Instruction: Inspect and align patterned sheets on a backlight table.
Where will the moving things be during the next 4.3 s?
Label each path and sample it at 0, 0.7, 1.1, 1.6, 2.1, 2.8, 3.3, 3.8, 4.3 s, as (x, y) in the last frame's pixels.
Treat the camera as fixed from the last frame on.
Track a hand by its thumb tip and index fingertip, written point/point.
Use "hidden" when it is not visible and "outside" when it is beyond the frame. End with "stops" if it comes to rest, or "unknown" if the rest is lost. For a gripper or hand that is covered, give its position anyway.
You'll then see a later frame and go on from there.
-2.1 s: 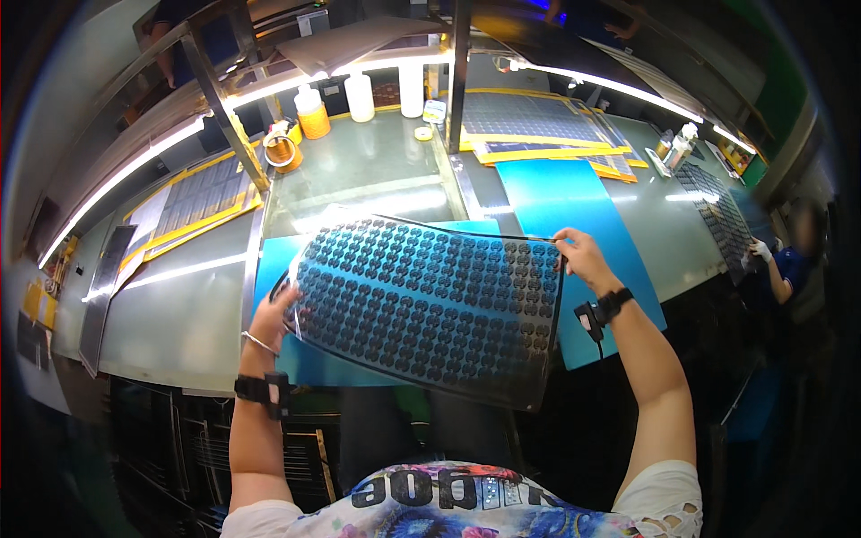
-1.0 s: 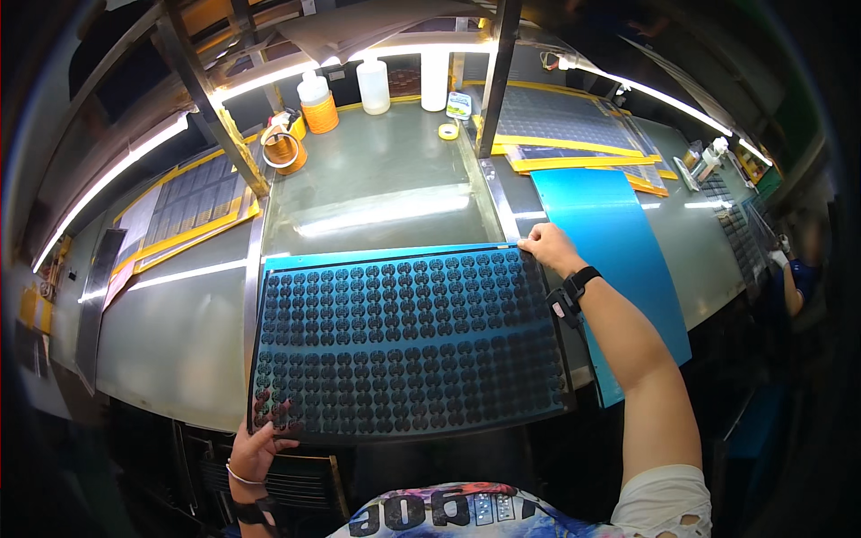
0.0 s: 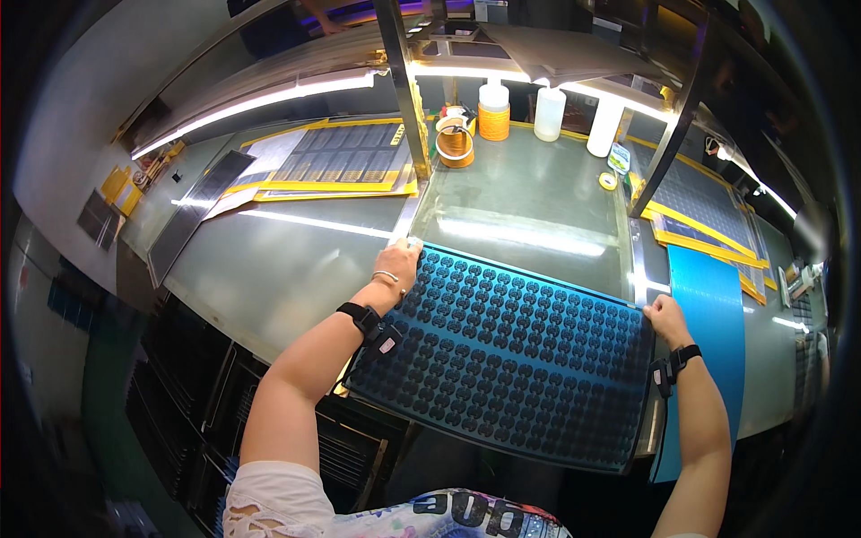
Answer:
black patterned transparent film: (509, 355) (521, 362) (527, 361) (496, 368) (511, 438) hidden hidden hidden hidden
blue board: (509, 352) (509, 352) (521, 356) (494, 365) (504, 404) (524, 362) (535, 370) stops
blue board: (705, 336) (705, 336) (705, 336) (705, 336) (705, 336) (696, 358) (757, 399) (711, 417) (708, 411)
left hand: (410, 254)/(418, 245) (428, 264)/(415, 236) (413, 290)/(391, 261) (338, 399)/(342, 376) (207, 302)/(203, 299) (469, 366)/(472, 302) (619, 360)/(610, 336) (674, 411)/(687, 431) (666, 403)/(697, 426)
right hand: (645, 308)/(656, 314) (631, 405)/(655, 404) (604, 467)/(600, 479) (640, 463)/(642, 453) (741, 433)/(739, 417) (745, 417)/(756, 425) unknown

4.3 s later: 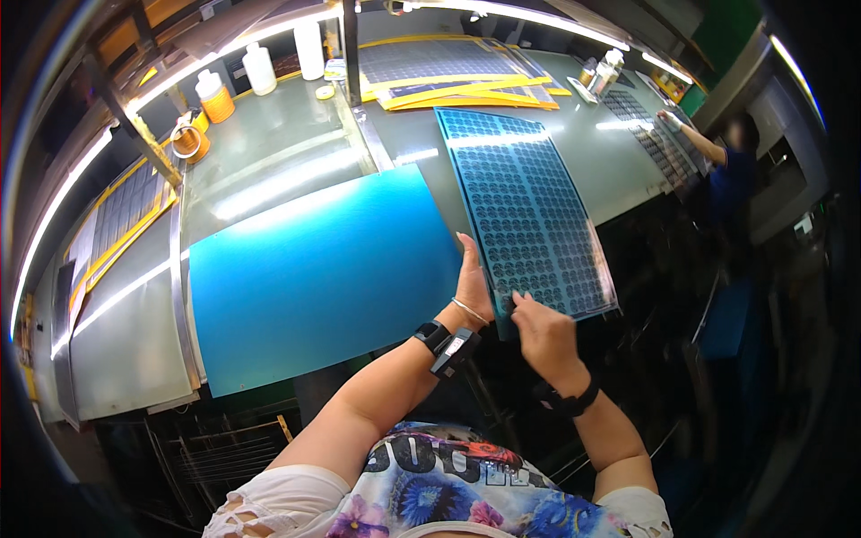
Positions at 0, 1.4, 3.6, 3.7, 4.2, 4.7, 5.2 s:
blue board: (525, 215) (502, 188) stops
black patterned transparent film: (529, 215) (318, 277) (327, 281) (334, 279) (332, 283) (322, 287) (315, 287)
left hand: (461, 232)/(522, 234) (188, 260)/(195, 255) (214, 259)/(196, 248) (213, 260)/(195, 250) (209, 266)/(191, 256) (210, 267)/(194, 254) (237, 380)/(201, 356)
right hand: (521, 313)/(521, 312) (473, 305)/(483, 304) (447, 259)/(440, 222) (428, 221)/(426, 188) (410, 191)/(413, 163) (467, 308)/(459, 264) (461, 321)/(465, 281)

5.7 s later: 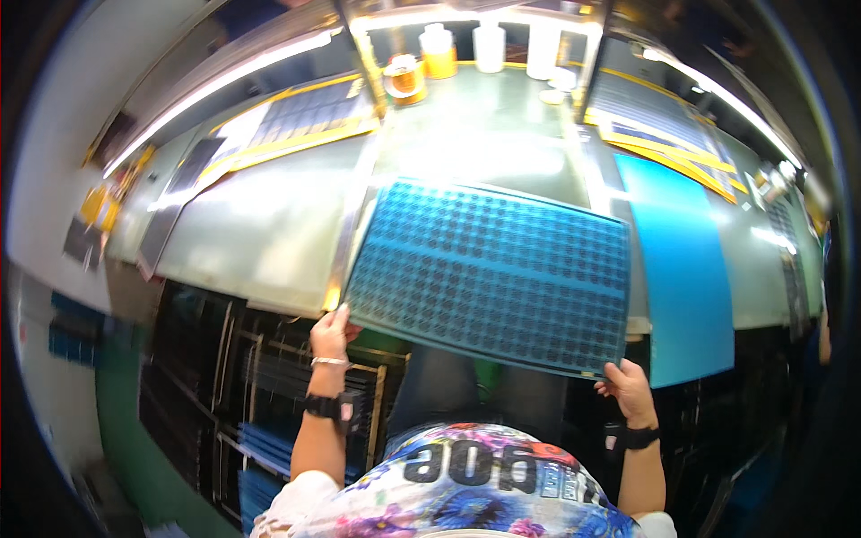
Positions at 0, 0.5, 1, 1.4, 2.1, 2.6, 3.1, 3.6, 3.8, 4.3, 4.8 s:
blue board: (491, 273) (497, 280) (492, 281) (492, 280) (743, 38) (691, 50) hidden hidden hidden hidden hidden
blue board: (681, 262) (681, 262) (681, 262) (681, 262) (681, 262) (681, 262) (670, 312) (730, 495) outside (617, 532) (617, 531)
black patterned transparent film: (491, 273) (498, 280) (493, 281) (492, 280) (744, 38) (691, 50) hidden hidden hidden hidden hidden
left hand: (343, 306)/(352, 310) (327, 307)/(337, 317) (326, 310)/(336, 315) (331, 303)/(339, 310) (568, 225)/(582, 224) (532, 309)/(536, 305) (498, 284)/(502, 287) (461, 320)/(460, 325) (400, 258)/(410, 260) (371, 218)/(391, 224) (386, 225)/(394, 219)
right hand: (609, 362)/(601, 369) (608, 354)/(598, 342) (602, 384)/(594, 384) (617, 357)/(606, 335) (798, 186)/(793, 169) (749, 147)/(751, 160) (666, 395)/(656, 388) (650, 533)/(652, 529) outside (565, 532)/(561, 535) (563, 531)/(560, 534)

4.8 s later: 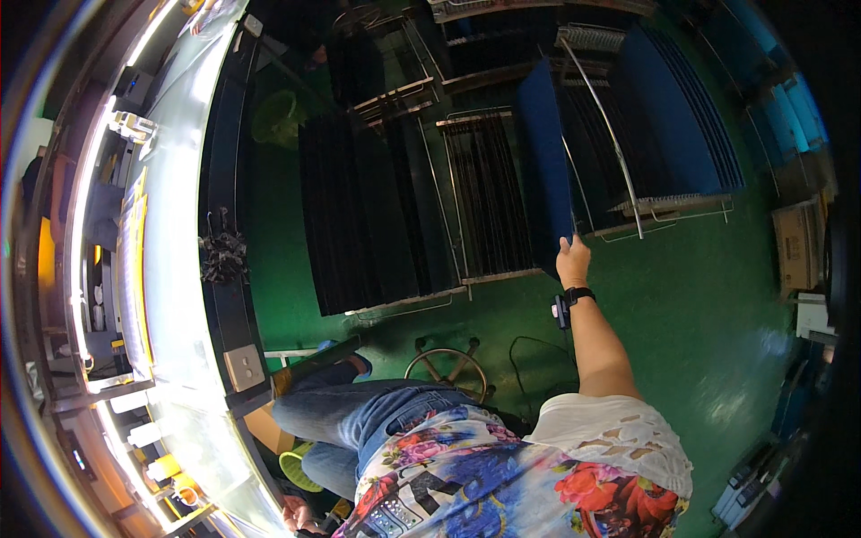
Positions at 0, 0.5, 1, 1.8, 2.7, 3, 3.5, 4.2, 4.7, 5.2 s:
left hand: (277, 504)/(274, 496) (260, 480)/(258, 470) (254, 477)/(252, 467) (266, 493)/(264, 483) outside outside (485, 535)/(488, 530) outside (509, 533)/(526, 531) (501, 531)/(517, 530)
right hand: (565, 239)/(572, 237) (554, 229)/(560, 223) (552, 228)/(558, 222) (551, 224)/(554, 218) (287, 452)/(283, 457) (297, 508)/(300, 512) outside outside (487, 532)/(480, 525) outside

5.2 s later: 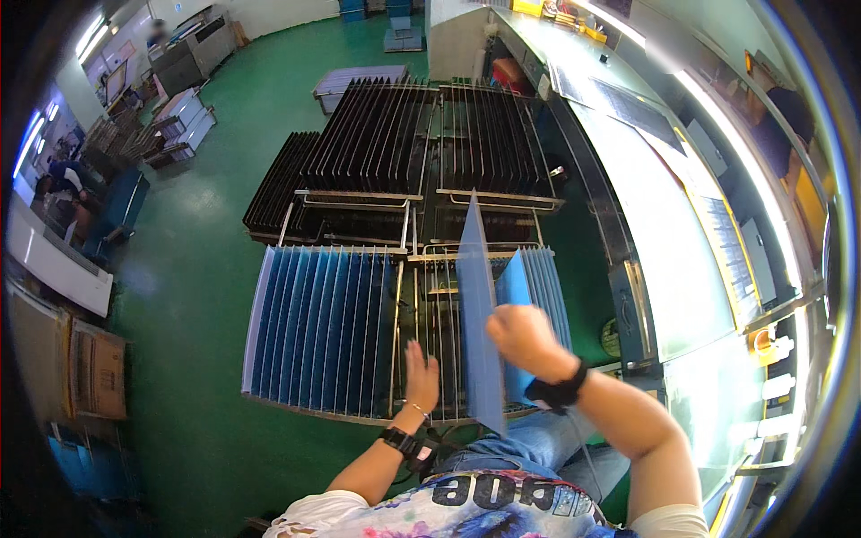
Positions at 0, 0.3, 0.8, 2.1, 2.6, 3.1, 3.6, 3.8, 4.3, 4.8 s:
white copper-edged board: (478, 312) (573, 294) (684, 366) (678, 456) stops
white copper-edged board: hidden hidden hidden (784, 212) (754, 247) (653, 288) (632, 296) (629, 291) (651, 285) (651, 285)
clear dotted film: hidden hidden hidden hidden hidden (666, 288) (684, 288) (777, 262) (708, 430) (686, 469)
left hand: (436, 359)/(414, 340) (449, 278)/(493, 289) (639, 329)/(652, 338) (666, 368)/(666, 345) (662, 236)/(687, 265) (624, 278)/(636, 291) (613, 302)/(613, 314) (606, 303)/(604, 310) (678, 298)/(667, 321) (694, 395)/(694, 397)
right hand: (493, 319)/(503, 331) (665, 330)/(658, 354) (686, 515)/(673, 508) (779, 233)/(786, 245) (759, 311)/(760, 286) (612, 370)/(629, 357) (694, 325)/(691, 322) (812, 302)/(810, 295) (702, 516)/(716, 507) outside

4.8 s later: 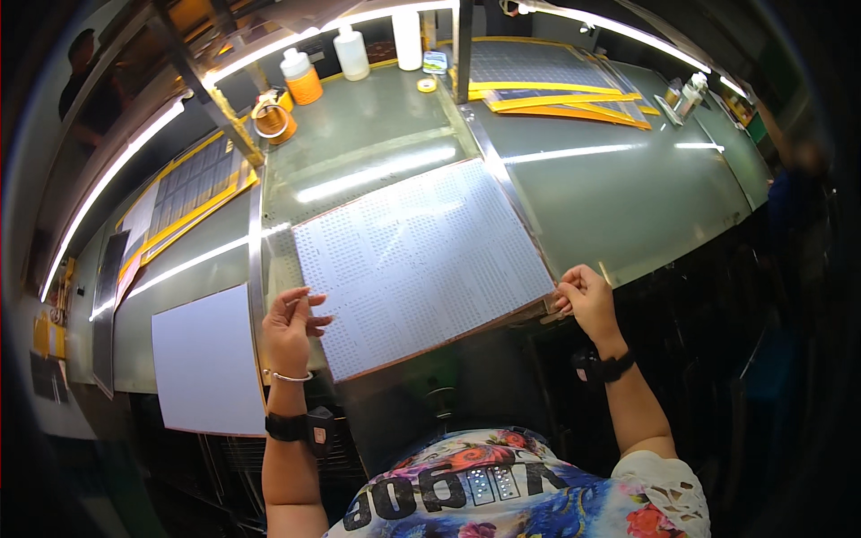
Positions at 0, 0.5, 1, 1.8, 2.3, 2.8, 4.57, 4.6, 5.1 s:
left hand: (302, 299)/(308, 291) (296, 292)/(301, 285) (292, 296)/(297, 288) (309, 238)/(296, 239) (313, 243)/(286, 222) (307, 252)/(299, 230) (321, 279)/(290, 257) (324, 291)/(291, 267) (321, 372)/(330, 382)
right hand: (562, 286)/(563, 287) (557, 284)/(566, 286) (554, 293)/(565, 295) (561, 295)/(573, 294) (560, 294)/(572, 294) (562, 295)/(574, 294) (545, 338)/(548, 290) (546, 339)/(550, 291) (554, 275)/(563, 280)

